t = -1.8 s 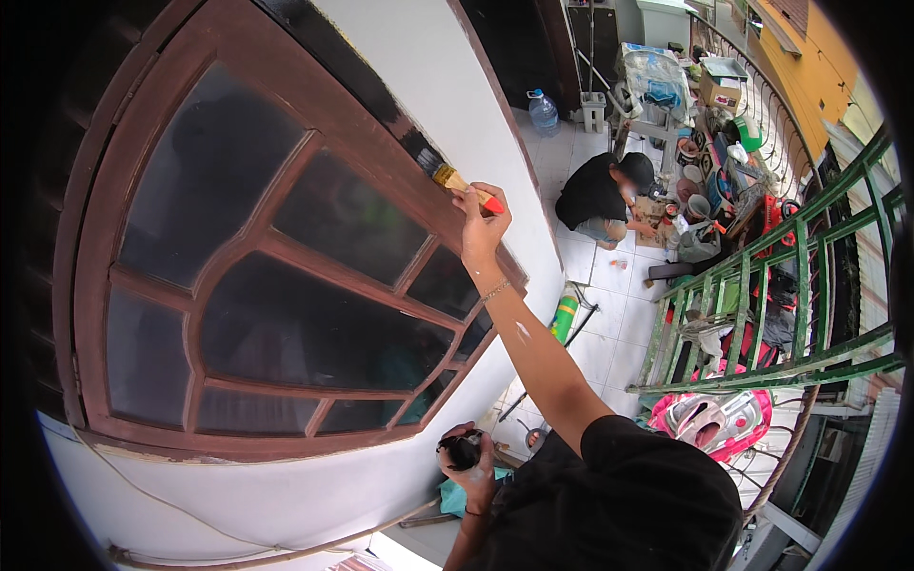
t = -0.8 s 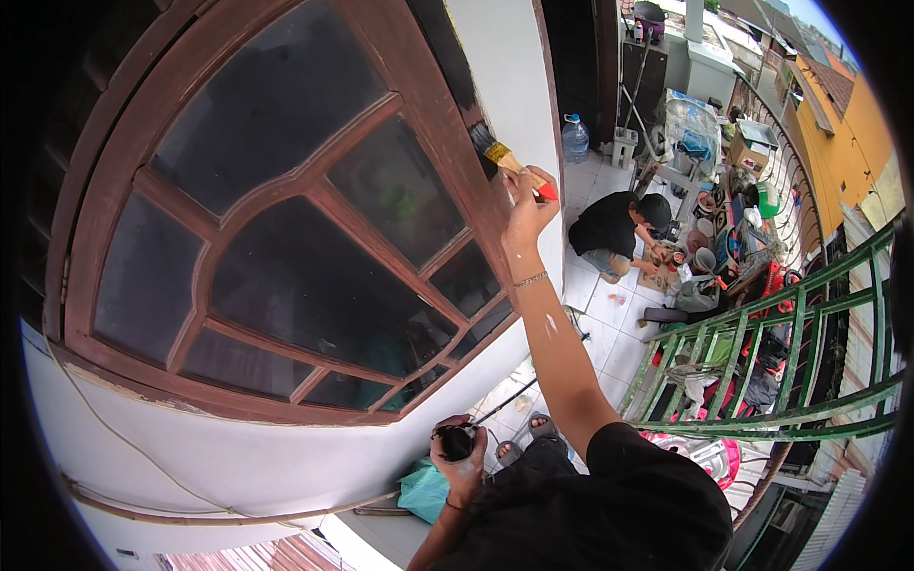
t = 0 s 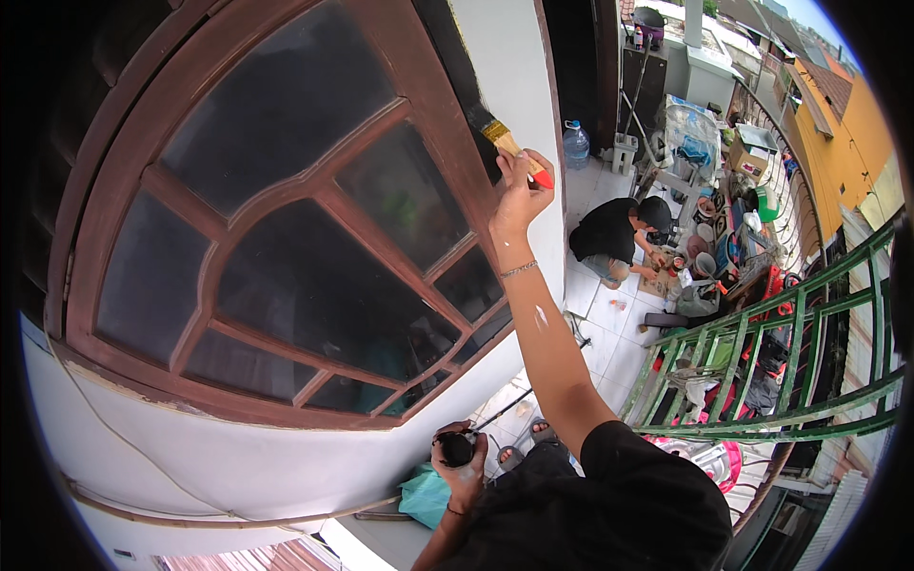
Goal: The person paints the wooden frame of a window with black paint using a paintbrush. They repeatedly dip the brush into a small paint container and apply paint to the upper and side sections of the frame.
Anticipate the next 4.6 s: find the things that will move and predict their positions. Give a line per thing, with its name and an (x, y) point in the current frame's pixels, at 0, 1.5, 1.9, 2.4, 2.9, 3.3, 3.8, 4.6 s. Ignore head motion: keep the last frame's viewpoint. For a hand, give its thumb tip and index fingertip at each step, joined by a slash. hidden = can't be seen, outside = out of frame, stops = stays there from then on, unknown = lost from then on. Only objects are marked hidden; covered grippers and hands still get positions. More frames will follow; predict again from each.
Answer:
wooden paintbrush with red tip: (508, 146) (519, 140) (502, 153) (496, 141) (502, 161) (490, 126) (556, 330) (509, 399)
small cup of black paint: (456, 448) (454, 447) (455, 447) (458, 446) (460, 445) (453, 448) (467, 416) (505, 400)
left hand: (485, 438)/(463, 429) (484, 436)/(461, 427) (481, 437)/(460, 428) (485, 435)/(463, 426) (488, 434)/(465, 426) (484, 437)/(460, 428) (495, 408)/(474, 400) (522, 397)/(496, 379)
right hand: (521, 156)/(523, 153) (526, 159)/(528, 150) (522, 183)/(507, 167) (525, 173)/(504, 159) (531, 186)/(509, 172) (521, 165)/(501, 148) (567, 323)/(582, 309) (510, 401)/(514, 379)

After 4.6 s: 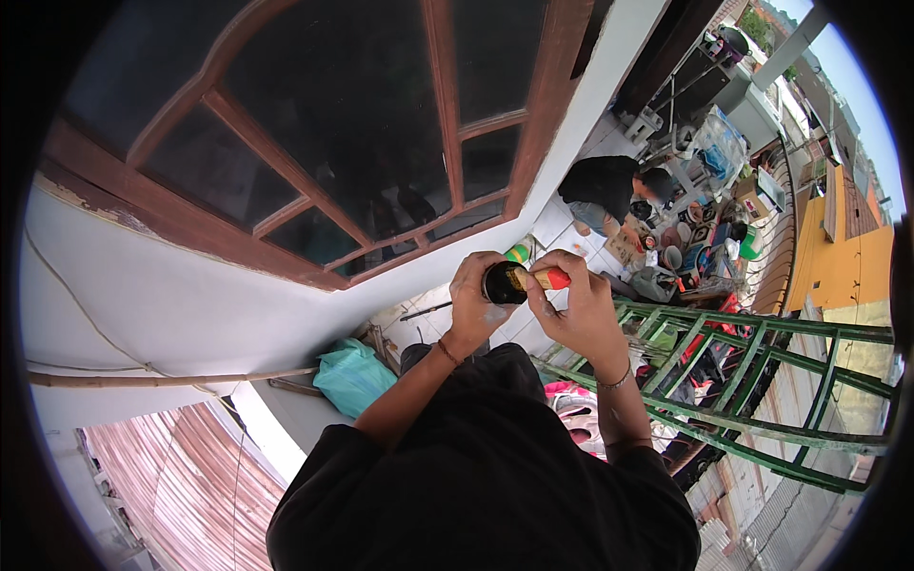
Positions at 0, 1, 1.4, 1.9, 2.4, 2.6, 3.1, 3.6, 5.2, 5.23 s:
wooden paintbrush with red tip: (534, 280) (506, 312) (515, 309) (507, 328) (505, 307) (497, 310) (517, 293) (635, 119) (609, 55) (606, 59)
small cup of black paint: (503, 284) (473, 290) (476, 291) (472, 287) (465, 290) (460, 285) (456, 274) (427, 291) (426, 307) (428, 305)
left hand: (519, 288)/(503, 259) (501, 293)/(478, 273) (504, 299)/(486, 280) (500, 297)/(481, 277) (495, 296)/(474, 278) (489, 292)/(467, 278) (483, 280)/(466, 265) (459, 287)/(441, 276) (458, 303)/(440, 292) (459, 301)/(441, 291)
right hand: (530, 283)/(552, 259) (504, 336)/(514, 318) (520, 336)/(526, 313) (505, 338)/(509, 320) (513, 332)/(507, 312) (502, 345)/(496, 324) (525, 335)/(519, 320) (644, 141)/(646, 140) (623, 74)/(626, 77) (618, 77)/(621, 81)

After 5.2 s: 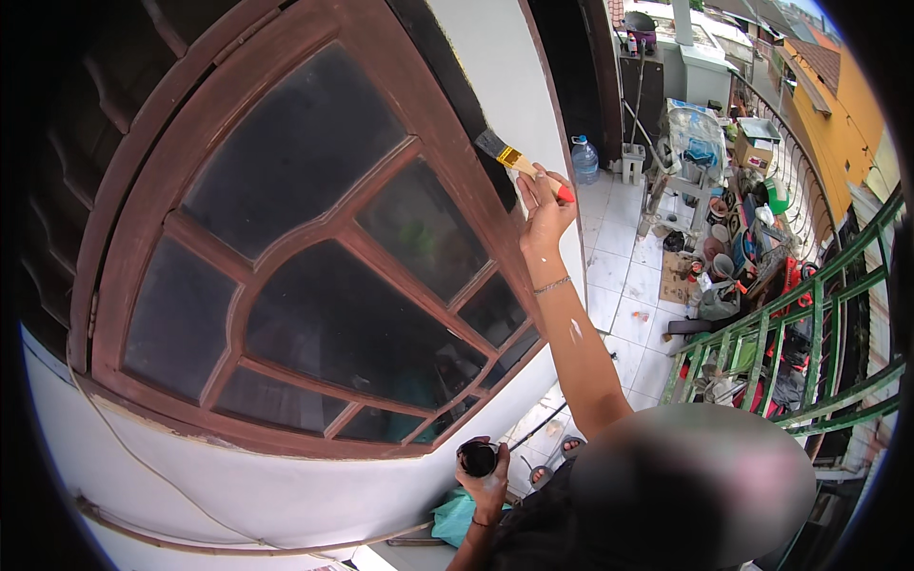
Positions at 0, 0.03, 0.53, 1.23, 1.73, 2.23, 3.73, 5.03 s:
wooden paintbrush with red tip: (523, 166) (524, 169) (539, 150) (514, 176) (520, 167) (526, 203) (539, 225) (515, 150)
right hand: (544, 175)/(550, 174) (543, 179)/(549, 179) (546, 164)/(549, 154) (520, 189)/(520, 180) (525, 179)/(527, 169) (529, 211)/(531, 202) (543, 236)/(543, 227) (520, 167)/(519, 157)

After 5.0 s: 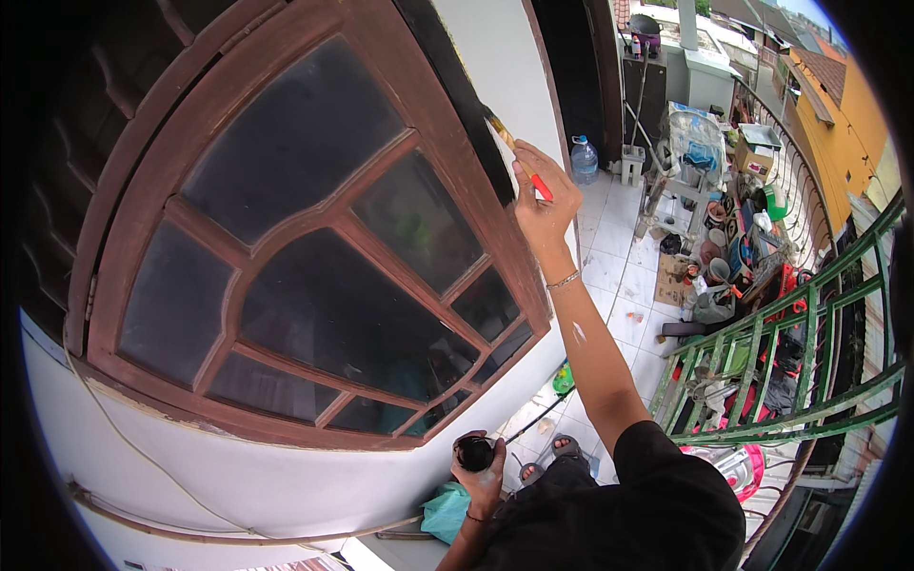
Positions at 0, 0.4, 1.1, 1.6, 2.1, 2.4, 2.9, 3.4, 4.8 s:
wooden paintbrush with red tip: (513, 147) (492, 53) (501, 99) (482, 56) (521, 139) outside (515, 126) outside (606, 280)
small cup of black paint: (476, 454) (467, 455) (478, 448) (473, 450) (473, 447) (468, 447) (473, 445) (454, 448) (498, 445)
left hand: (502, 441)/(483, 437) (494, 442)/(474, 438) (503, 436)/(482, 430) (500, 436)/(480, 433) (499, 434)/(480, 430) (492, 434)/(473, 430) (498, 433)/(477, 428) (482, 432)/(459, 428) (527, 439)/(507, 426)
right hand: (517, 164)/(516, 154) (498, 72)/(493, 62) (506, 100)/(502, 94) (495, 66)/(493, 56) (528, 141)/(522, 134) (472, 3)/outside (523, 132)/(520, 125) outside (624, 294)/(621, 290)

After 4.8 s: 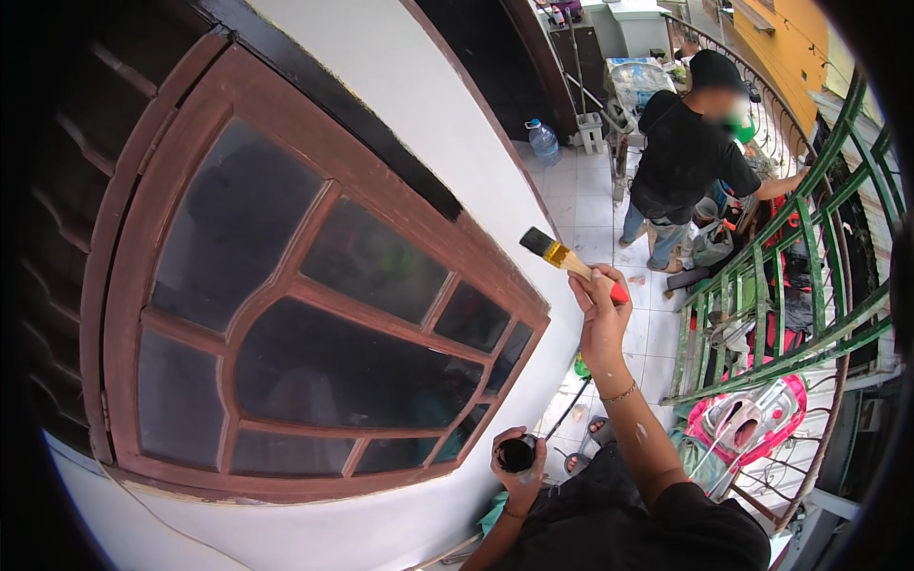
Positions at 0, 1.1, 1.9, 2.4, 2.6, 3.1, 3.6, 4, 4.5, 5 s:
wooden paintbrush with red tip: (574, 264) (455, 207) (690, 434) (689, 303) (691, 357) (691, 375) (690, 397) (636, 400) (646, 407) (593, 441)
small cup of black paint: (516, 455) (488, 474) (537, 456) (536, 461) (544, 463) (521, 447) (518, 433) (504, 439) (515, 439) (558, 418)
left hand: (543, 442)/(519, 434) (510, 455)/(489, 451) (563, 446)/(544, 437) (562, 456)/(546, 444) (569, 458)/(553, 445) (551, 440)/(535, 427) (546, 427)/(529, 413) (530, 433)/(512, 421) (543, 435)/(523, 421) (587, 418)/(561, 393)
right hand: (597, 273)/(593, 270) (468, 207)/(464, 209) (685, 438)/(684, 437) (684, 315)/(681, 313) (686, 369)/(683, 365) (671, 543)/(670, 547) (685, 404)/(691, 398) (652, 393)/(647, 396) (673, 405)/(669, 401) (604, 450)/(616, 436)

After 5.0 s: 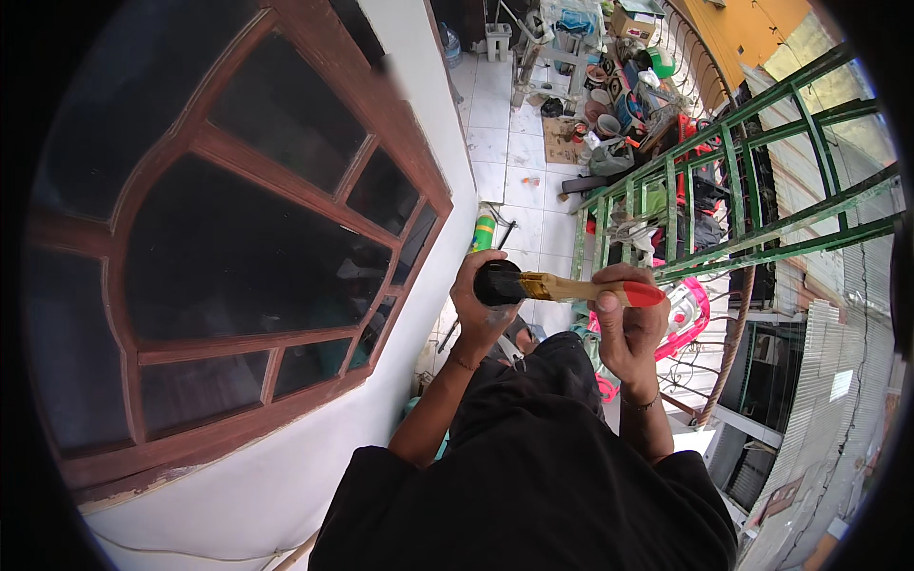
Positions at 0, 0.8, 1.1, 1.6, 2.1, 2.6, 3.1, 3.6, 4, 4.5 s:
wooden paintbrush with red tip: (571, 288) (560, 298) (549, 295) (561, 289) (552, 305) (554, 310) (544, 311) (538, 305) (550, 290) (547, 258)
small cup of black paint: (498, 285) (528, 298) (518, 299) (516, 291) (515, 280) (511, 281) (501, 280) (494, 276) (483, 273) (473, 270)
left hand: (528, 285)/(501, 257) (544, 298)/(525, 275) (539, 296)/(517, 277) (540, 290)/(515, 270) (538, 277)/(510, 261) (536, 279)/(509, 266) (528, 278)/(502, 265) (515, 283)/(489, 257) (509, 276)/(484, 258) (500, 268)/(476, 251)
right hand: (588, 296)/(594, 282) (556, 299)/(570, 288) (544, 301)/(555, 289) (556, 293)/(567, 279) (563, 335)/(561, 312) (563, 342)/(562, 314) (569, 343)/(554, 324) (570, 343)/(551, 321) (566, 313)/(563, 294) (569, 267)/(565, 255)

